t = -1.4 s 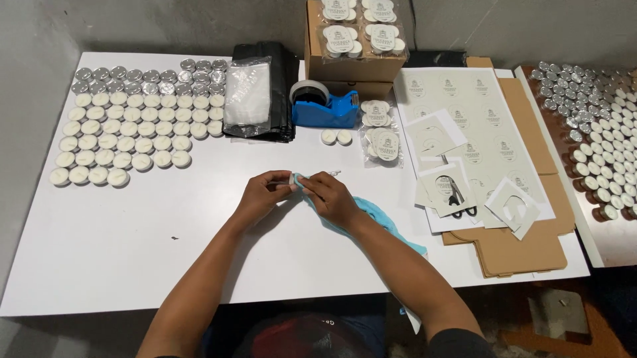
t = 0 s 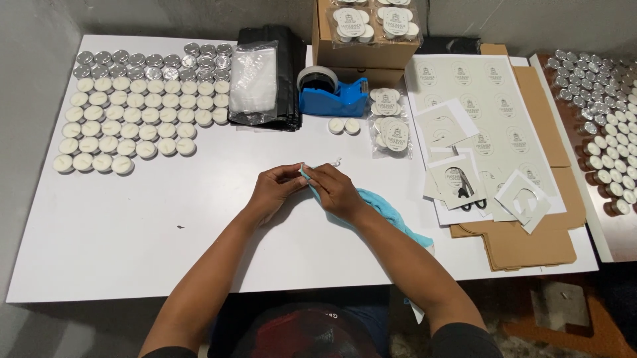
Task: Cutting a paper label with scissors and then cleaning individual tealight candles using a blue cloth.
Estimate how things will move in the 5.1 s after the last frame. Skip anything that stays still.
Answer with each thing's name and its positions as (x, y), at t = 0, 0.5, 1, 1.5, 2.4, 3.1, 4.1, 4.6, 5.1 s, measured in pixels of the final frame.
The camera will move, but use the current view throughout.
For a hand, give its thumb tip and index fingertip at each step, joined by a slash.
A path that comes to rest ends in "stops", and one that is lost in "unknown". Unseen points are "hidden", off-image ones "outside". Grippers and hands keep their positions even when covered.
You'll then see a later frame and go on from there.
blue cloth: (376, 206) (376, 204) (377, 207) (382, 211) (410, 216) (404, 214) (386, 217) stops
white tealight candle: (303, 173) (302, 174) (310, 182) (314, 173) (352, 143) stops
white tealight candle: (122, 165) (122, 165) (122, 165) (122, 165) (122, 165) (122, 165) (122, 165) (122, 165) (146, 178)
left hand: (309, 181)/(303, 166) (300, 171)/(301, 163) (310, 185)/(313, 171) (318, 175)/(314, 164) (356, 150)/(348, 131) (316, 169)/(304, 152) (144, 177)/(115, 173) (134, 170)/(115, 161) (150, 181)/(136, 173)
right hand: (310, 178)/(302, 168) (307, 182)/(302, 171) (316, 176)/(306, 166) (328, 176)/(318, 164) (357, 183)/(349, 178) (353, 184)/(345, 180) stops

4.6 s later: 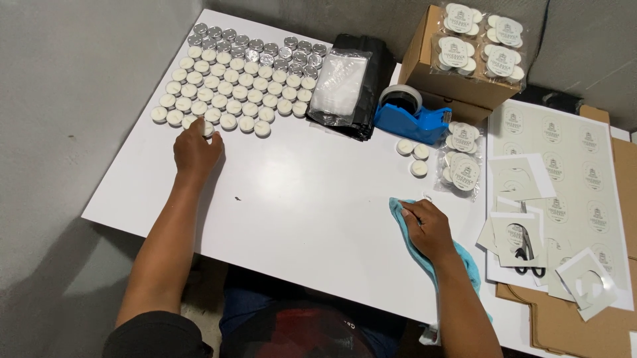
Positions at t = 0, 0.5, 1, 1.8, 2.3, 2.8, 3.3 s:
white tealight candle: (206, 129) (223, 146) (303, 156) (362, 191) (361, 194) (357, 189) (366, 186)
left hand: (214, 136)/(201, 124) (225, 150)/(215, 139) (303, 169)/(298, 153) (358, 204)/(362, 188) (354, 205)/(356, 174) (357, 201)/(357, 177) (362, 195)/(366, 175)
right hand: (406, 209)/(397, 202) (404, 209)/(397, 203) (397, 205)/(390, 198) (371, 199)/(367, 192) (376, 189)/(368, 182) (372, 194)/(364, 186) (379, 187)/(371, 180)

